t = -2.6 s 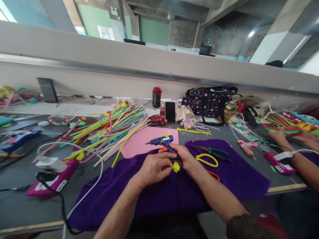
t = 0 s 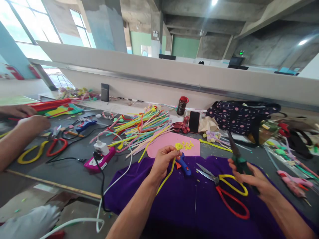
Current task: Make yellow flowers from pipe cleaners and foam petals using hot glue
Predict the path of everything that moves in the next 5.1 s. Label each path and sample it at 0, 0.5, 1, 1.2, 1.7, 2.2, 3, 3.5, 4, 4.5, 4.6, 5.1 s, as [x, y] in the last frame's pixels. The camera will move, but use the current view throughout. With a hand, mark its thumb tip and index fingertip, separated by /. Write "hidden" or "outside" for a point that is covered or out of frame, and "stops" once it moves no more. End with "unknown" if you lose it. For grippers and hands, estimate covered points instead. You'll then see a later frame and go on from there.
yellow pipe cleaner flower: [178, 147] [180, 149] [188, 158] [190, 158] [191, 159] [185, 151] [174, 143] [175, 147] stops
green-handled needle-nose pliers: [240, 163] [194, 152] [195, 156] [189, 155] [188, 156] [185, 157] [204, 165] [200, 168] stops
left hand: [180, 152]/[178, 154] [183, 154]/[181, 154] [190, 163]/[187, 165] [192, 164]/[188, 167] [193, 165]/[190, 167] [186, 158]/[184, 159] [175, 147]/[174, 150] [175, 151]/[174, 153] stops
right hand: [239, 175]/[232, 161] [198, 159]/[194, 155] [190, 164]/[189, 162] [191, 165]/[191, 163] [193, 165]/[193, 158] [190, 167]/[189, 159] [210, 179]/[208, 180] [206, 182]/[205, 184] stops

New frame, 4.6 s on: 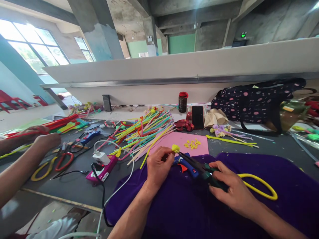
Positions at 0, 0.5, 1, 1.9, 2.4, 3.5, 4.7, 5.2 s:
right hand: [213, 187]/[214, 190] [214, 187]/[214, 190] [212, 187]/[213, 190] [212, 188]/[213, 190] [213, 188]/[214, 190] [216, 194]/[223, 201] [214, 192]/[218, 194] [214, 190]/[219, 192]

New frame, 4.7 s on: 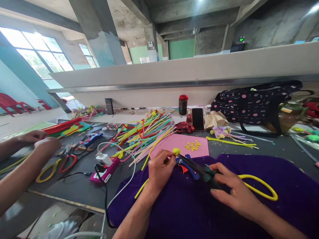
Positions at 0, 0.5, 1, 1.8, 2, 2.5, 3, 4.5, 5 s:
right hand: [215, 192]/[218, 194] [214, 190]/[219, 192] [213, 191]/[217, 192] [215, 191]/[220, 198] [215, 190]/[223, 199] [216, 191]/[222, 200] [219, 192]/[228, 199] [215, 191]/[224, 198] [217, 193]/[227, 201]

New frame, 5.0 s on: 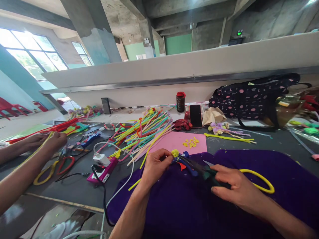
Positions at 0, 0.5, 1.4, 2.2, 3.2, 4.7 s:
yellow pipe cleaner flower: [175, 153] [171, 151] [172, 151] [173, 151] [174, 152] [162, 149]
left hand: [173, 158]/[173, 160] [171, 155]/[171, 157] [173, 155]/[172, 157] [171, 155]/[172, 157] [170, 156]/[173, 157] [165, 152]/[165, 153]
right hand: [214, 189]/[223, 196] [216, 188]/[228, 193] [213, 191]/[222, 195] [214, 188]/[223, 194] [213, 188]/[223, 194] [216, 201]/[218, 201]

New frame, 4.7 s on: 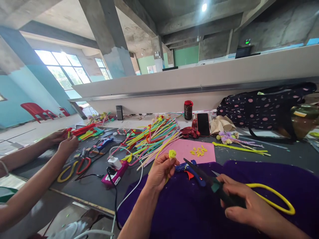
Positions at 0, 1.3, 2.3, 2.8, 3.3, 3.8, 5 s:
yellow pipe cleaner flower: [172, 155] [179, 157] [180, 158] [181, 158] [182, 159] [185, 161] [179, 159]
left hand: [174, 158]/[175, 159] [180, 162]/[181, 164] [180, 162]/[182, 166] [180, 163]/[183, 167] [179, 163]/[183, 165] [180, 165]/[184, 163] [181, 163]/[183, 167]
right hand: [226, 211]/[228, 211] [221, 206]/[224, 208] [221, 205]/[225, 207] [222, 202]/[226, 205] [223, 201]/[232, 209] [224, 201]/[235, 211] [223, 204]/[230, 212]

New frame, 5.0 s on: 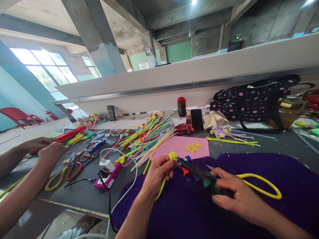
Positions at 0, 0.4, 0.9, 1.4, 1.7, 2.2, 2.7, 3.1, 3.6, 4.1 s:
yellow pipe cleaner flower: [172, 157] [174, 157] [170, 155] [172, 156] [175, 151] [174, 152] [168, 149] [171, 153] [176, 156] [176, 157]
green-handled needle-nose pliers: [206, 179] [206, 179] [208, 180] [218, 180] [215, 178] [213, 176] [214, 178] [221, 179] [213, 180] [214, 180]
left hand: [174, 161]/[176, 164] [174, 161]/[177, 165] [172, 160]/[175, 163] [173, 161]/[172, 162] [176, 155]/[176, 158] [176, 157]/[176, 158] [168, 154]/[172, 158] [170, 157]/[175, 164] [175, 159]/[179, 162] [176, 160]/[179, 164]
right hand: [216, 198]/[222, 205] [216, 196]/[224, 204] [217, 199]/[226, 205] [231, 209]/[230, 209] [228, 203]/[228, 204] [221, 196]/[226, 199] [224, 199]/[229, 204] [233, 201]/[236, 208] [225, 201]/[232, 206] [225, 202]/[232, 207]

